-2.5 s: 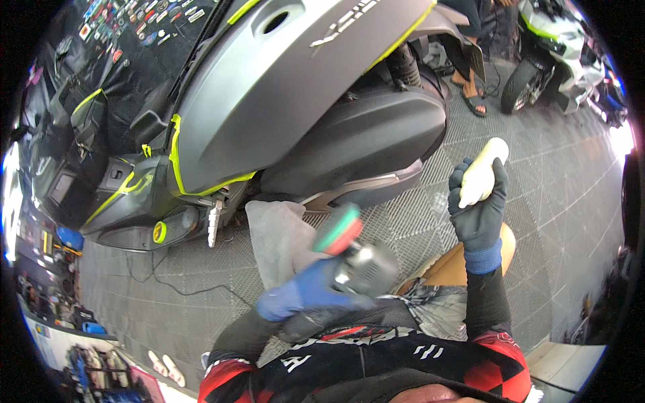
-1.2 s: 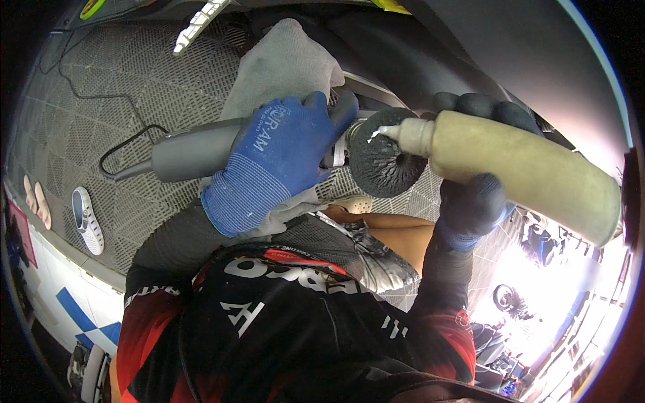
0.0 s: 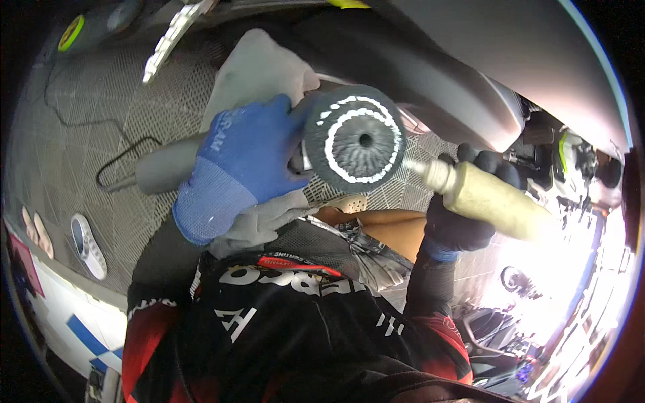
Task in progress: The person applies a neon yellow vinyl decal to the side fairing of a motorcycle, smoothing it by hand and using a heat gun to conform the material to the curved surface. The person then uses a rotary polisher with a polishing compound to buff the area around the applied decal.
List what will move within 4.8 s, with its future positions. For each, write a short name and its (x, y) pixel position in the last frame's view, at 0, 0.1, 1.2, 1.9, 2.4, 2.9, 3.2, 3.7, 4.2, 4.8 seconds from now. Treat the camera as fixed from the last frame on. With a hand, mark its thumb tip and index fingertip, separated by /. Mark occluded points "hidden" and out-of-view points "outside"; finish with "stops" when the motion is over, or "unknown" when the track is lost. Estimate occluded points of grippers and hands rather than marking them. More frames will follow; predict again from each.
gray rotary polisher: (186, 163) (185, 157) (384, 178) (473, 177) (511, 253) (510, 274) (450, 159) (377, 100) (431, 164) (536, 176)
polishing compound squeeze bottle: (489, 199) (490, 201) (310, 169) (309, 166) stops
green and black foam polishing pad: (357, 138) (355, 135) (274, 44) (552, 82) (574, 253) (575, 218) (512, 45) outside (497, 47) (571, 99)
left hand: (310, 166)/(300, 116) (305, 165)/(297, 116) (365, 261)/(383, 146) (351, 252)/(404, 108) (144, 51)/(142, 40) (249, 202)/(256, 153) (414, 249)/(465, 149) (372, 181)/(414, 104) (426, 212)/(460, 142) (508, 232)/(536, 164)
right hand: (443, 158)/(451, 154) (489, 185)/(479, 168) (309, 203)/(303, 155) (385, 233)/(391, 122) (475, 285)/(531, 220) (478, 264)/(520, 224) (407, 166)/(455, 131) (349, 167)/(439, 102) (390, 175)/(454, 120) (481, 189)/(510, 147)

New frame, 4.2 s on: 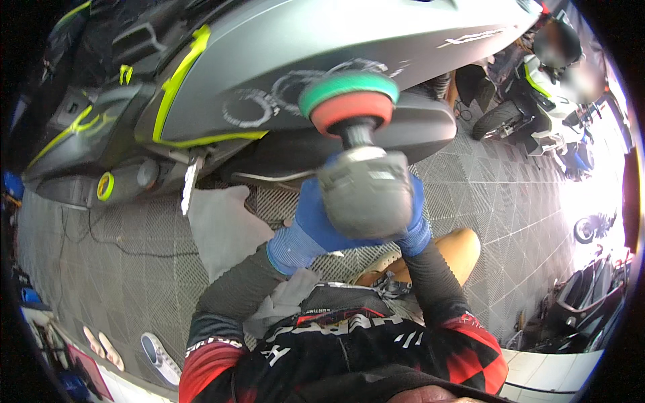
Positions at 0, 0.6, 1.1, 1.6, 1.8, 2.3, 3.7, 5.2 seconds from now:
gray rotary polisher: (367, 193) (461, 131) (485, 162) (447, 159) (447, 163) (449, 168) (399, 237) (404, 241)
green and black foam polishing pad: (348, 86) (422, 52) (441, 73) (396, 73) (399, 76) (400, 79) (373, 169) (369, 167)
left hand: (384, 227)/(371, 166) (458, 193)/(450, 125) (457, 202)/(457, 139) (455, 217)/(432, 128) (453, 218)/(431, 130) (436, 229)/(441, 144) (370, 201)/(386, 141) (384, 200)/(367, 139)
right hand: (349, 218)/(367, 154) (421, 182)/(436, 131) (417, 212)/(437, 169) (402, 199)/(414, 154) (399, 199)/(410, 153) (398, 212)/(405, 165) (404, 292)/(407, 212) (408, 286)/(420, 215)

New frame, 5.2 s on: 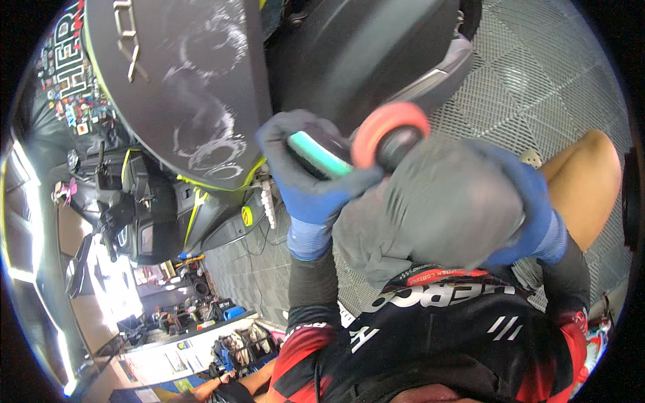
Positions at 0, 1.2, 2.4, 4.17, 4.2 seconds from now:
gray rotary polisher: (443, 201) (459, 187) (438, 193) (422, 201) (425, 195)
green and black foam polishing pad: (317, 152) (362, 123) (390, 112) (395, 130) (396, 124)
left hand: (371, 169)/(300, 120) (337, 162)/(379, 89) (318, 126)/(394, 79) (372, 195)/(387, 154) (382, 198)/(395, 154)
right hand: (467, 263)/(459, 151) (486, 268)/(470, 146) (456, 250)/(458, 140) (449, 248)/(450, 155) (452, 245)/(453, 150)

